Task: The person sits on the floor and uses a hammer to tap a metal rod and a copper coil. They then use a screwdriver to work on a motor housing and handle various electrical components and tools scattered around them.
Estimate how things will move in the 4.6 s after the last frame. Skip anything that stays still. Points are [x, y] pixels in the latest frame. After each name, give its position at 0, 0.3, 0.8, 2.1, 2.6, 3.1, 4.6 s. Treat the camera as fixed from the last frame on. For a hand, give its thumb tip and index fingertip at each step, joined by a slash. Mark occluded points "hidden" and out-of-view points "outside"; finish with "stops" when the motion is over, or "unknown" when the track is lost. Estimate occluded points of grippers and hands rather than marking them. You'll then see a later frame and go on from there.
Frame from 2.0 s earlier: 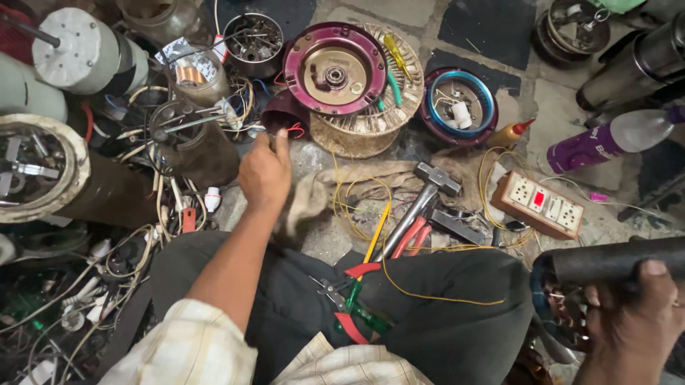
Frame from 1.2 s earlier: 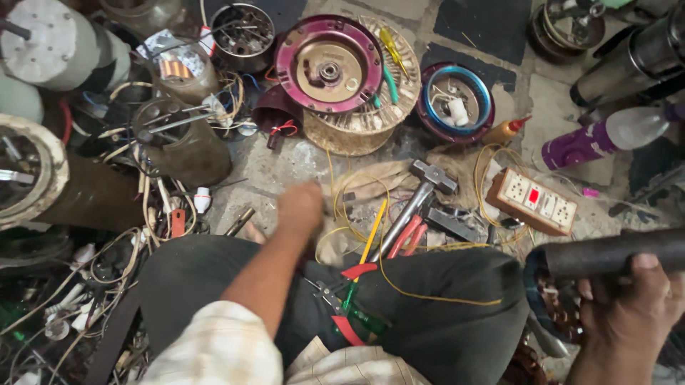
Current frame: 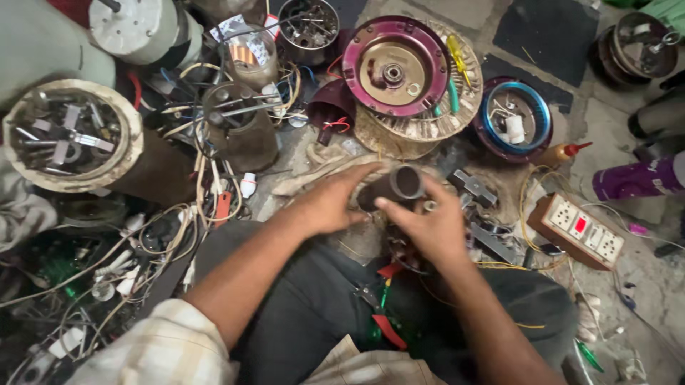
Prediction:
copper-wound stator coil: [412, 248] [397, 228] [405, 227] [340, 150] [348, 151] [351, 152] [427, 162]
dark metal pipe: [394, 187] [328, 128] [333, 162] hidden hidden hidden [351, 160]
short metal shaft rod: [429, 205] [416, 189] [439, 194] hidden hidden hidden hidden
left hand: [362, 217]/[373, 165] [351, 156]/[328, 122] [334, 184]/[327, 153] [328, 147]/[315, 126] [329, 141]/[316, 130] [338, 143]/[327, 135] [349, 177]/[343, 146]
right hand: [382, 202]/[396, 173] [383, 177]/[389, 156] [413, 173]/[403, 162] [352, 122]/[346, 122] [356, 158]/[358, 145] [357, 165]/[362, 152] [441, 180]/[447, 153]

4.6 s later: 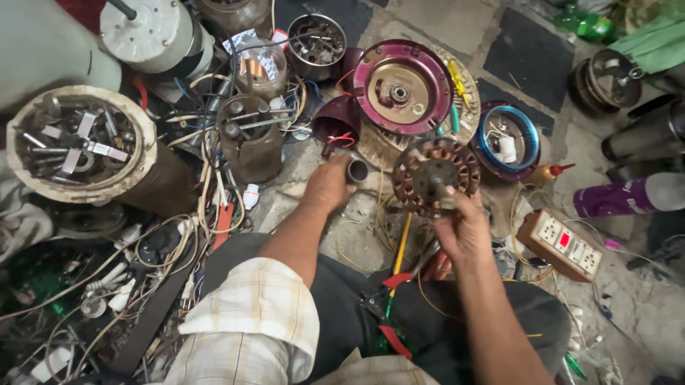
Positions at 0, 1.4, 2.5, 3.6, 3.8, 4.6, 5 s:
copper-wound stator coil: [436, 176] [342, 161] [350, 166] stops
left hand: [353, 188]/[349, 157] [323, 183]/[321, 172] [348, 199]/[326, 135] [357, 205]/[327, 132] [357, 205]/[326, 131] [352, 208]/[321, 133] [352, 208]/[323, 133]
right hand: [450, 194]/[455, 169] [348, 191]/[356, 163] [352, 175]/[368, 163] [434, 239]/[459, 219] [425, 236]/[463, 220] [422, 231]/[459, 214] [428, 222]/[432, 227]

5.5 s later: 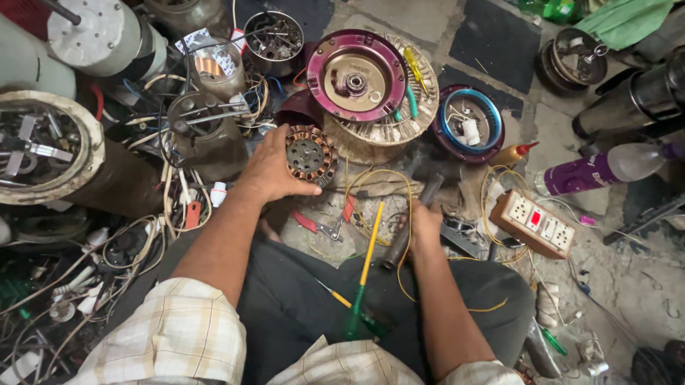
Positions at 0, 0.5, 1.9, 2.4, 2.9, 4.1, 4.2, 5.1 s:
steel-handled hammer: [417, 214] [457, 175] [335, 159] [337, 156] [435, 155] [356, 153] [351, 160] [417, 171]
right hand: [413, 200]/[417, 199] [424, 197]/[455, 179] [354, 184]/[365, 192] [353, 180]/[358, 185] [384, 173]/[384, 172] [362, 181]/[369, 193] [371, 182]/[373, 192] [415, 193]/[422, 169]

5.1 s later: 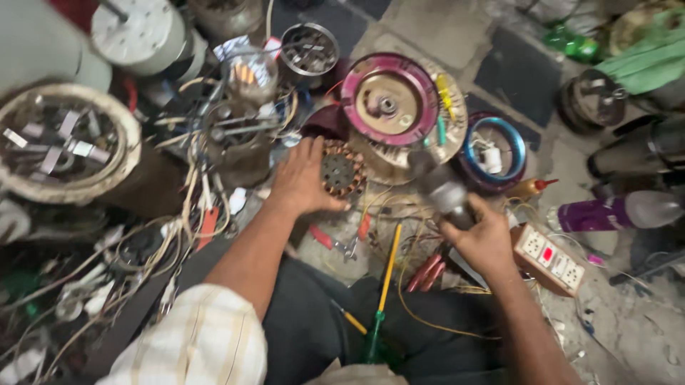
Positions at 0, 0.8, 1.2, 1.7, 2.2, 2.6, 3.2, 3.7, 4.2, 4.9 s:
copper-wound stator coil: [339, 170] [357, 167] [347, 196] [413, 280] [496, 268] [502, 260] [517, 269] [496, 264] [476, 265] [502, 282]
dark metal pipe: hidden hidden hidden [324, 197] [372, 184] [366, 187] [331, 208] [303, 217] [271, 227] [271, 227]
steel-handled hammer: [447, 198] [427, 225] [431, 224] [453, 244] stops
short metal shaft rod: hidden hidden hidden hidden hidden hidden [365, 203] [338, 202] [339, 196] [341, 186]
left hand: [342, 210]/[317, 136] [344, 208]/[339, 164] [338, 226]/[346, 182] [398, 317]/[405, 261] [353, 215]/[355, 196] [347, 204]/[341, 180] [328, 191]/[306, 181] [322, 201]/[319, 202] [328, 190]/[327, 183] [346, 216]/[340, 188]
right hand: [441, 219]/[450, 196] [427, 239]/[439, 223] [436, 231]/[453, 210] [409, 268]/[400, 252] [487, 272]/[489, 269] [481, 268]/[484, 257] [494, 274]/[500, 262] [480, 274]/[484, 266] [470, 263]/[467, 251] [493, 282]/[498, 262]

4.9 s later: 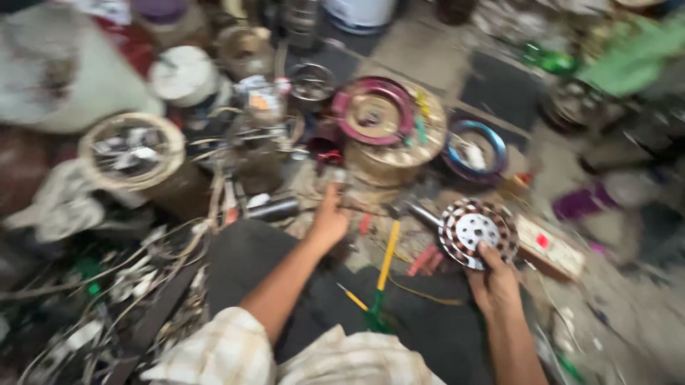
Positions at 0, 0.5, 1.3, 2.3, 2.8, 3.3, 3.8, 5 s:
copper-wound stator coil: [477, 233] [507, 304] [506, 313] [525, 309] stops
short metal shaft rod: [337, 184] [337, 182] [395, 228] [415, 239] [397, 309] [401, 269] [396, 258] hidden
left hand: [343, 208]/[336, 185] [348, 189]/[336, 184] [391, 233]/[391, 216] [399, 246]/[399, 225] [407, 246]/[403, 244] [405, 241]/[400, 241] [394, 234]/[388, 233] [393, 218]/[392, 214]
right hand: [481, 247]/[485, 230] [527, 307]/[523, 294] [522, 293]/[542, 279] [439, 241]/[438, 240] [409, 280]/[401, 278] [400, 275]/[402, 262] [408, 265]/[405, 285] [389, 244]/[390, 246]

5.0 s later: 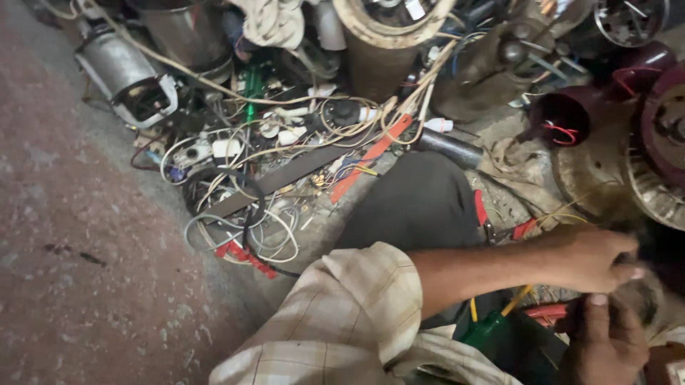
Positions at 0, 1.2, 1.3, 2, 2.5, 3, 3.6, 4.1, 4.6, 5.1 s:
short metal shaft rod: hidden [647, 279] [648, 280] [669, 248] [655, 261] [655, 262] [645, 266] [674, 292] outside outside
left hand: [638, 277]/[627, 264] outside/[671, 261] outside/[673, 263] [665, 264]/[659, 245] [641, 271]/[649, 257] [640, 274]/[646, 265] [632, 277]/[641, 262] [660, 297]/outside [680, 314]/outside [678, 311]/outside
right hand: [598, 293]/[588, 291] [623, 312]/[631, 304] [624, 314]/[630, 306] outside outside outside outside outside outside outside

